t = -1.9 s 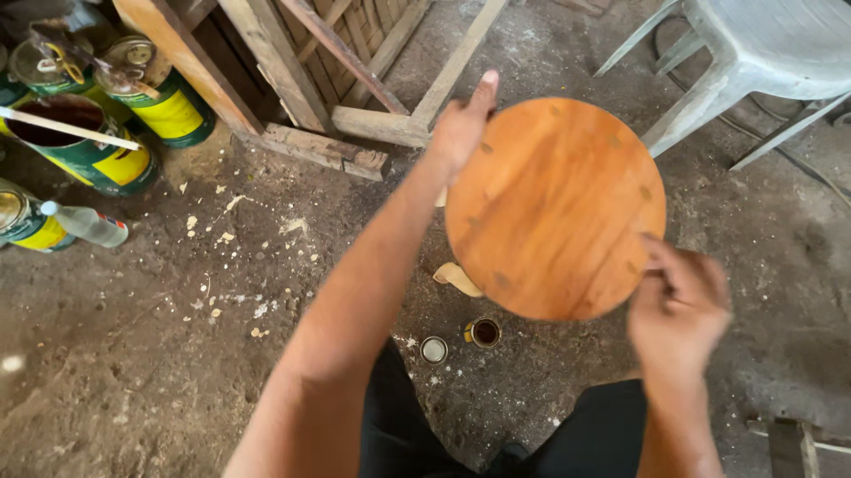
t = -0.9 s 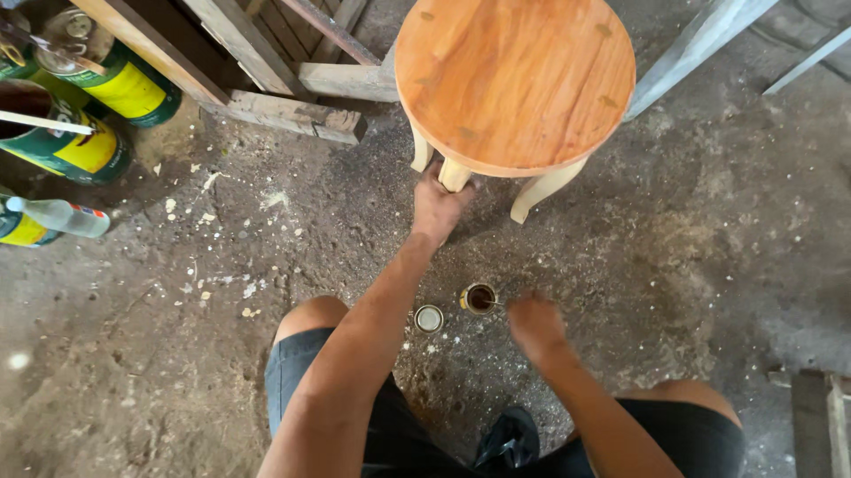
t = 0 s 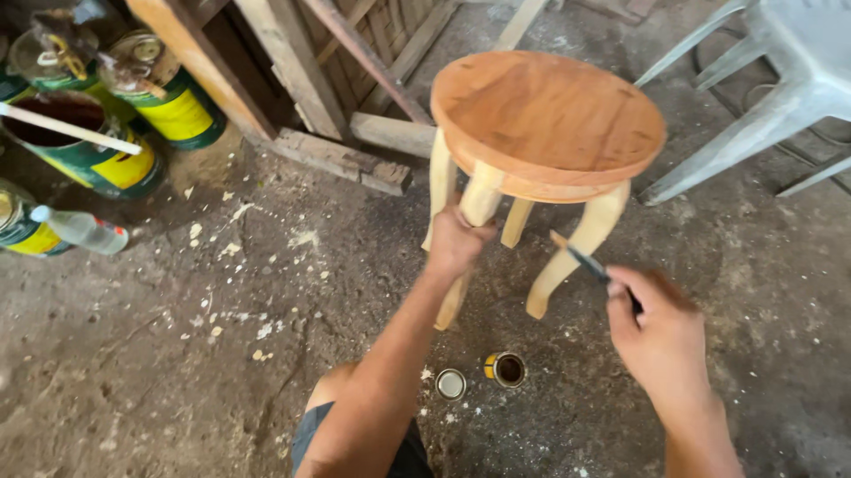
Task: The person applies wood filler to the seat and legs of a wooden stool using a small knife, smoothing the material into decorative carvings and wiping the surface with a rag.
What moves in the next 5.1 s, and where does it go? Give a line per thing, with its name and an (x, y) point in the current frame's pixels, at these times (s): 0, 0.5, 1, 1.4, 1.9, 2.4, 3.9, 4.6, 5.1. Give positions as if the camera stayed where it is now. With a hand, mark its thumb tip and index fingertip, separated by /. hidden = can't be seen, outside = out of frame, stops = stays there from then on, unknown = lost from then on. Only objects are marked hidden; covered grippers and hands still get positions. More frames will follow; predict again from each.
round wooden stool: (535, 170) (496, 150) (495, 140) (495, 139) (494, 140) (495, 140) (494, 148) (513, 144) (515, 141)
small black-handled knife: (594, 268) (523, 196) (518, 163) (516, 162) (519, 166) (518, 162) (523, 369) (570, 218) (564, 154)
left hand: (496, 224)/(491, 206) (491, 214)/(473, 196) (492, 212)/(472, 195) (492, 212)/(473, 195) (493, 212)/(473, 195) (495, 215)/(473, 195) (492, 213)/(477, 194) stops
right hand: (615, 289)/(610, 269) (553, 224)/(538, 197) (526, 191)/(506, 157) (523, 197)/(506, 164) (529, 192)/(510, 161) (529, 200)/(510, 164) (538, 387)/(536, 382) (603, 249)/(590, 223) (570, 177)/(549, 150)

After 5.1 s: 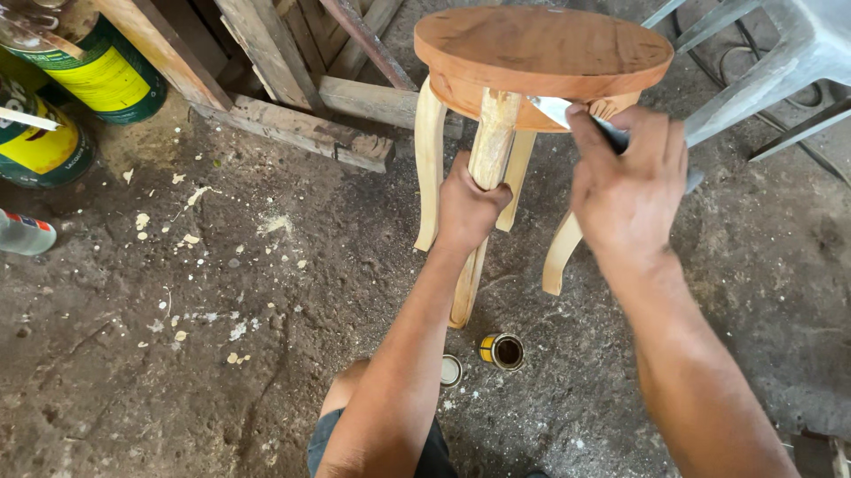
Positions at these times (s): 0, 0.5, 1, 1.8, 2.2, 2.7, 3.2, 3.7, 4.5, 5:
round wooden stool: (533, 109) (531, 108) (528, 110) (531, 115) (530, 117) (530, 116) (532, 125) (533, 128) (538, 129) (539, 140)
small black-handled knife: (596, 125) (559, 137) (616, 141) (530, 172) (569, 159) (634, 143) (645, 150) (596, 180) (632, 175) (657, 172)
left hand: (506, 185)/(489, 167) (504, 185)/(488, 165) (502, 185)/(484, 167) (504, 188)/(485, 166) (502, 195)/(486, 174) (503, 193)/(487, 168) (499, 200)/(487, 171) (499, 203)/(489, 173) (496, 212)/(490, 167) (489, 201)/(486, 170)
right hand: (600, 152)/(579, 120) (571, 172)/(555, 135) (627, 169)/(615, 136) (535, 191)/(547, 148) (567, 193)/(574, 145) (633, 159)/(613, 129) (640, 172)/(646, 138) (583, 209)/(612, 164) (631, 210)/(636, 174) (657, 193)/(646, 161)

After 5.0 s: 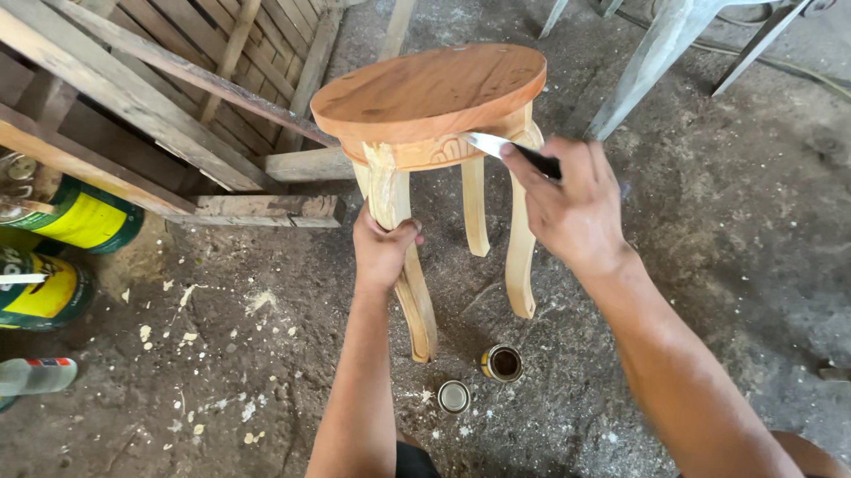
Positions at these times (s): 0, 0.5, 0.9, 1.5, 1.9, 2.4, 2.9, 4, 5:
small black-handled knife: (525, 155) (555, 142) hidden hidden hidden (563, 137) (565, 95) (512, 179) (525, 158)
left hand: (414, 221)/(402, 193) (416, 223)/(402, 198) (413, 225)/(401, 199) (418, 217)/(390, 203) (425, 205)/(394, 193) (417, 210)/(390, 195) stops
right hand: (537, 173)/(508, 150) (565, 166)/(556, 134) (512, 223)/(500, 178) (542, 364)/(536, 357) (529, 351)/(528, 348) (583, 160)/(568, 135) (563, 112)/(550, 96) (515, 186)/(520, 151) (526, 171)/(526, 150)

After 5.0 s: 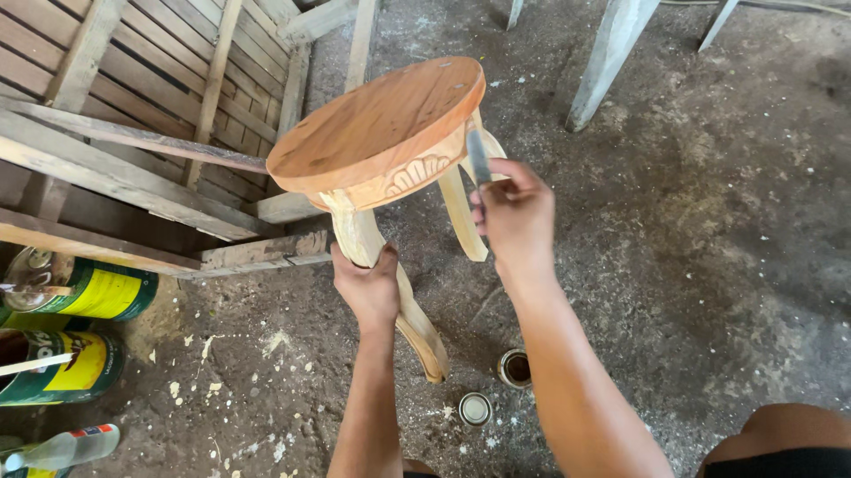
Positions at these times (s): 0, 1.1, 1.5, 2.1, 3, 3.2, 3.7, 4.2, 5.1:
round wooden stool: (399, 173) (420, 199) (430, 201) (485, 179) (483, 159) stops
small black-handled knife: (481, 175) (529, 174) (533, 189) (552, 213) (592, 123) (586, 160) (587, 148) (586, 149) (595, 168)
left hand: (390, 246)/(364, 238) (415, 273)/(385, 269) (403, 279)/(381, 248) (429, 242)/(363, 208) (533, 239)/(502, 219) stops
right hand: (484, 189)/(481, 167) (534, 172)/(507, 175) (538, 187)/(524, 190) (561, 208)/(550, 206) (613, 134)/(610, 117) (607, 173)/(599, 153) (588, 165)/(578, 146) (585, 167)/(573, 148) (602, 190)/(579, 169)

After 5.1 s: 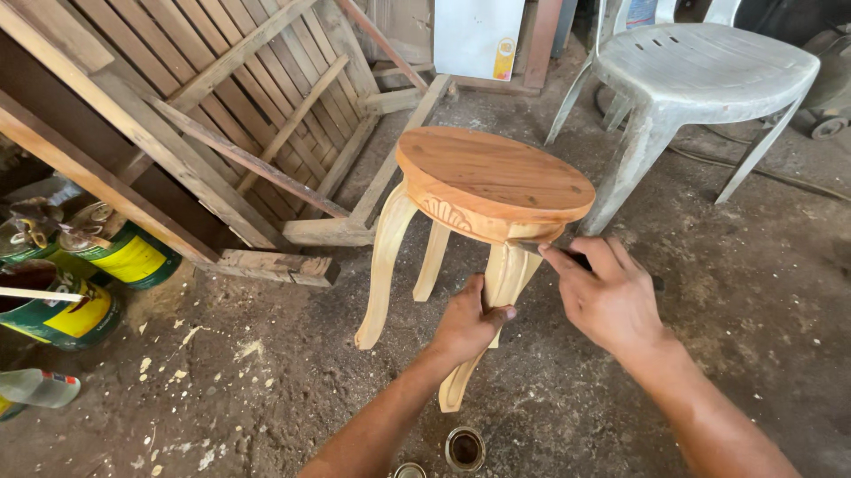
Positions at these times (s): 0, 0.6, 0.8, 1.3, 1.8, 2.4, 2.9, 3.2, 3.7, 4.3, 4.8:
right hand: (569, 274)/(550, 249) (559, 274)/(541, 247) (570, 271)/(554, 250) (567, 252)/(557, 231) (565, 257)/(552, 236) (571, 260)/(563, 239) (550, 257)/(551, 234) (562, 251)/(565, 230) (559, 255)/(559, 231) (562, 256)/(556, 235) (565, 255)/(568, 231)

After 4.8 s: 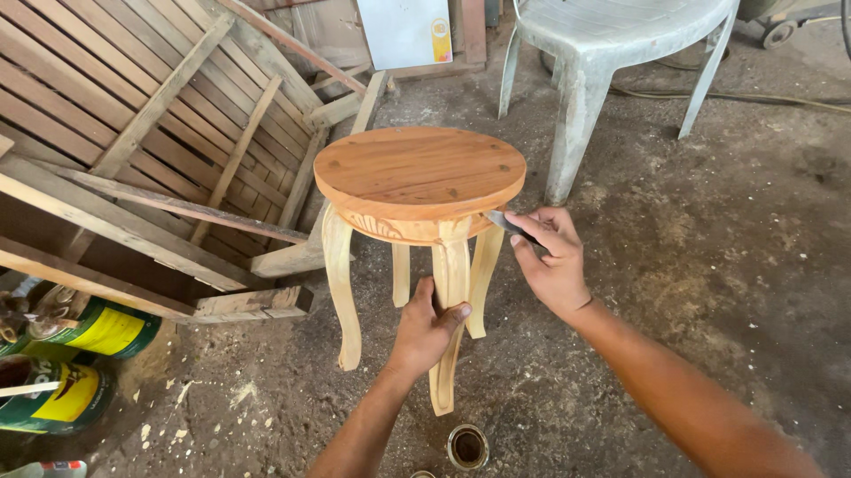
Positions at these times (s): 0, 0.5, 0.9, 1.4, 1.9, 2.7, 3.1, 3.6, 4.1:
round wooden stool: (418, 228) (416, 229) (410, 232) (385, 273) (403, 264) (400, 230) (397, 225) (396, 218) (395, 217)
small black-handled knife: (519, 231) (501, 243) (542, 229) (490, 258) (507, 246) (508, 216) (515, 218) (480, 224) (476, 229)
left hand: (467, 306)/(447, 285) (467, 307)/(446, 286) (459, 312)/(441, 294) (450, 358)/(417, 339) (413, 360)/(401, 334) (393, 316)/(375, 283) (392, 311)/(378, 285) (390, 306)/(377, 274) (390, 307)/(375, 275)
right hand: (514, 238)/(509, 215) (511, 247)/(496, 231) (549, 235)/(544, 231) (497, 226)/(487, 229) (513, 245)/(502, 247) (506, 225)/(506, 209) (524, 222)/(514, 206) (479, 235)/(468, 218) (476, 245)/(463, 223)

